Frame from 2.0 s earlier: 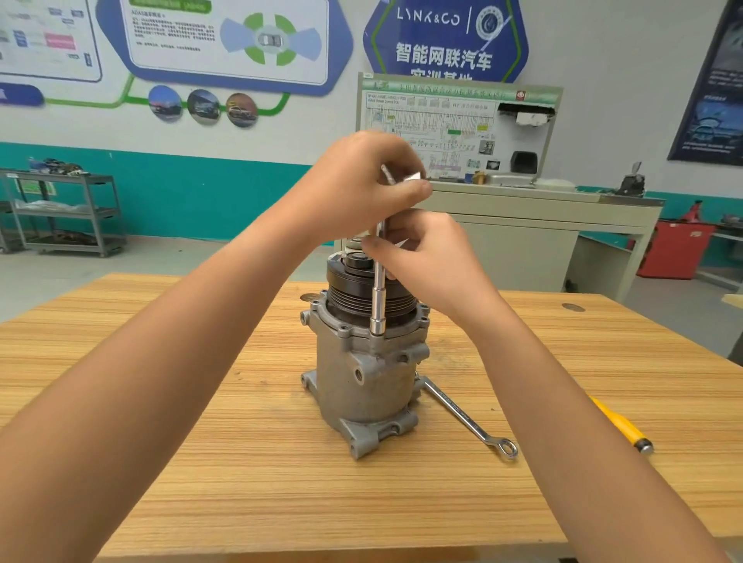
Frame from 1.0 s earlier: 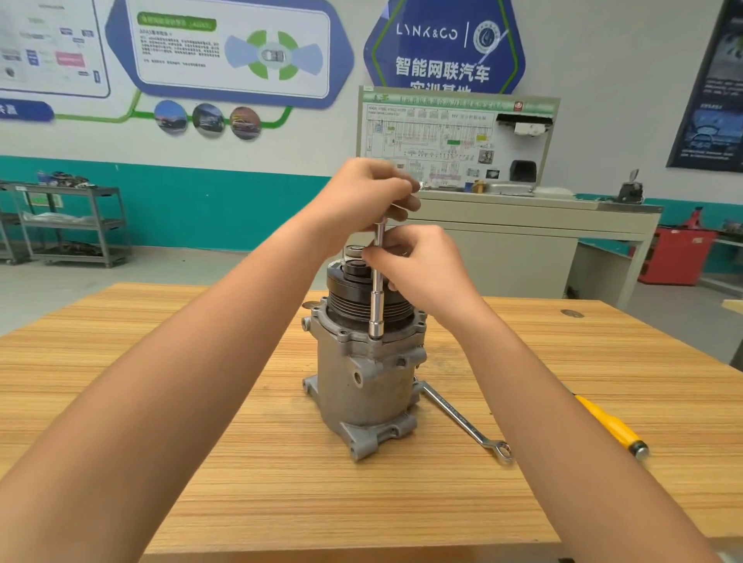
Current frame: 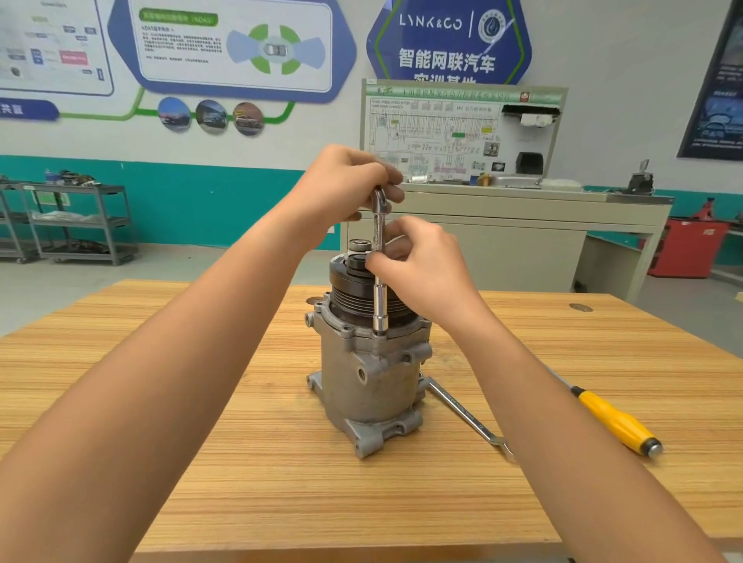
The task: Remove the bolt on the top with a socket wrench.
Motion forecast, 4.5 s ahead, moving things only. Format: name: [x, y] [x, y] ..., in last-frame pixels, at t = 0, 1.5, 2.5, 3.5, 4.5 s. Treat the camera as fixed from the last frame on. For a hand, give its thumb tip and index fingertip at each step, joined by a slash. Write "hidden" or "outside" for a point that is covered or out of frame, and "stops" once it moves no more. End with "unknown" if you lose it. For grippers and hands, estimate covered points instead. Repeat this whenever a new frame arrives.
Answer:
L-shaped socket wrench: [380, 255] [377, 251] [378, 250] [375, 250] [511, 341]
left hand: [382, 176]/[408, 180] [404, 171]/[426, 177] [403, 169]/[417, 162] [414, 164]/[401, 176] [391, 328]/[378, 319]
right hand: [368, 250]/[371, 239] [364, 255]/[370, 246] [368, 258]/[377, 263] [363, 235]/[367, 221] [520, 334]/[504, 339]

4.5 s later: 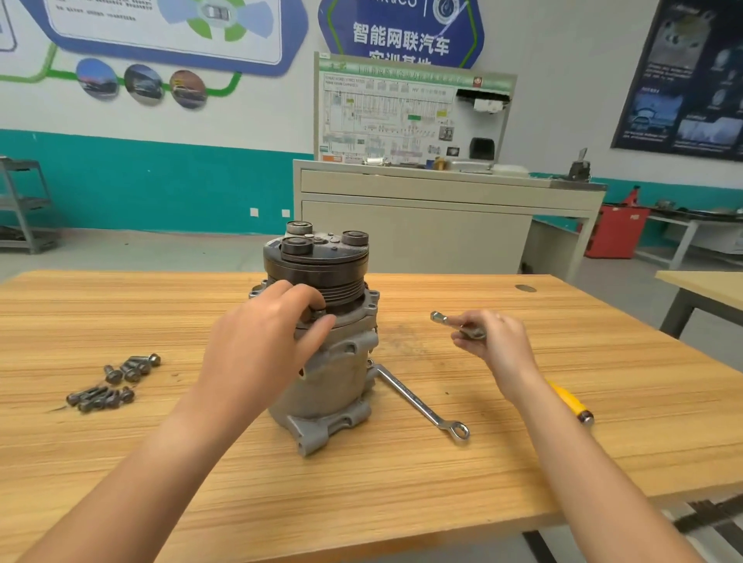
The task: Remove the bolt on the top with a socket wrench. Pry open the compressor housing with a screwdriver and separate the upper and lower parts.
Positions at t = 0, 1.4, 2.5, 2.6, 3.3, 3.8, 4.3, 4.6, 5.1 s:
L-shaped socket wrench: [457, 325] [440, 361] [455, 372] stops
small steel bolt: [316, 316] [67, 392] hidden hidden hidden hidden hidden hidden hidden
yellow-handled screwdriver: [562, 394] [562, 394] [562, 394] [562, 394] [562, 394] [560, 373] hidden hidden hidden
compressor upper part with black pulley: [317, 269] [317, 269] [317, 269] [308, 273] [327, 273] [325, 277] [337, 273] [342, 271] [348, 270]
left hand: [332, 318]/[318, 309] [62, 398]/[68, 388] [224, 340]/[210, 305] [285, 322]/[251, 294] [311, 337]/[253, 310] [318, 391]/[284, 345] unknown
right hand: [467, 318]/[451, 324] [445, 378]/[447, 369] [335, 340]/[360, 304] [334, 326]/[370, 290] [453, 326]/[476, 313] [543, 397]/[537, 377] unknown

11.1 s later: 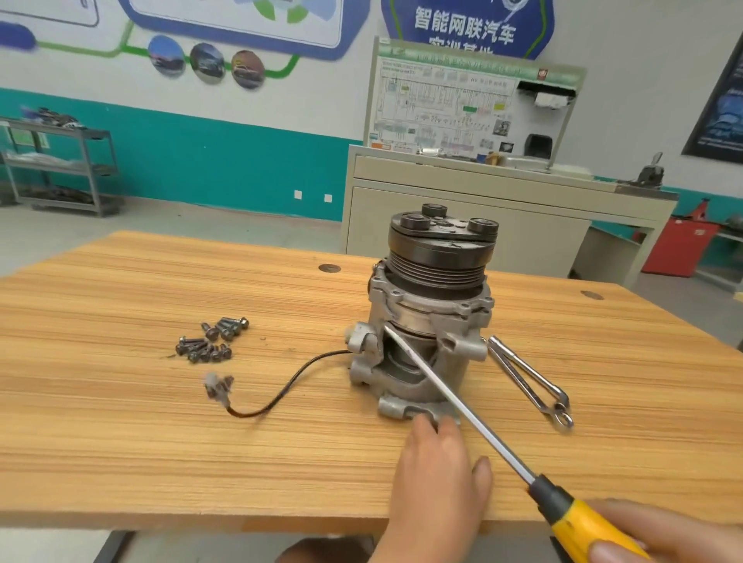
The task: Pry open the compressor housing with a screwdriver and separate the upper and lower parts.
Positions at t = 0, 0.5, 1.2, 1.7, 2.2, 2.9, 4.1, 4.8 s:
yellow-handled screwdriver: hidden [531, 459] hidden hidden hidden [604, 391] [605, 382] [605, 382]
compressor upper part with black pulley: hidden [439, 258] [438, 260] [437, 260] [437, 260] [437, 260] [453, 270] [453, 270]
grey compressor lower housing: hidden [422, 359] hidden hidden hidden [436, 358] [455, 355] [455, 355]

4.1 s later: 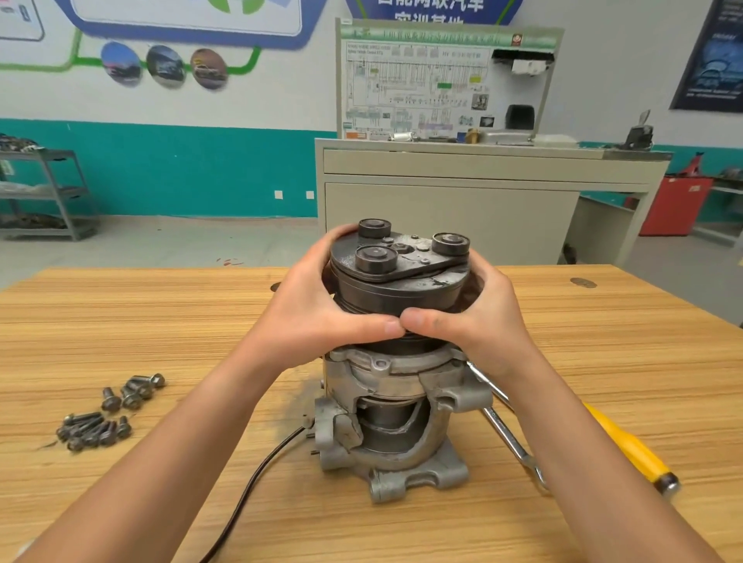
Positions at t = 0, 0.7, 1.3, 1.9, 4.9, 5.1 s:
left hand: [398, 331]/[374, 228] [405, 327]/[379, 227] [375, 366]/[307, 294] unknown
right hand: [399, 326]/[411, 256] [405, 323]/[410, 258] [467, 311]/[457, 268] unknown

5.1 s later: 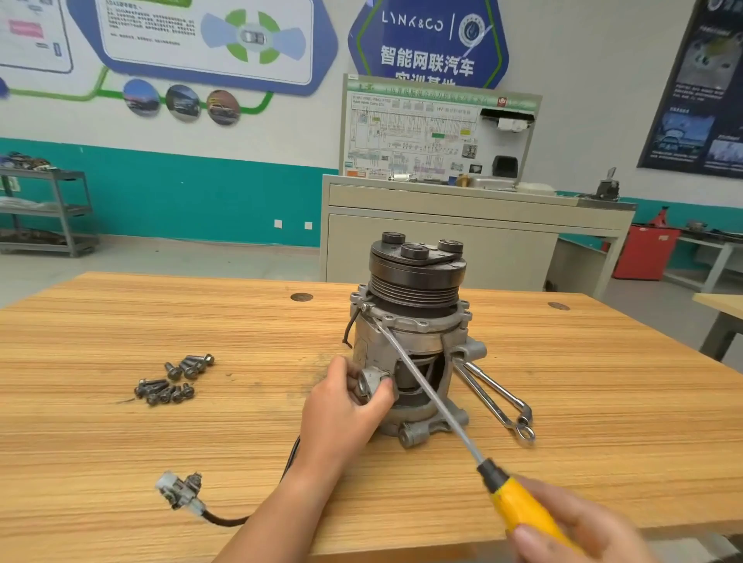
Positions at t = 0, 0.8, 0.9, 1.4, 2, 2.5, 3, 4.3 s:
yellow-handled screwdriver: hidden hidden [590, 392] [523, 383] stops
compressor upper part with black pulley: [416, 282] [416, 282] [416, 282] [416, 282] [413, 289] [424, 261] [394, 225] [248, 360]

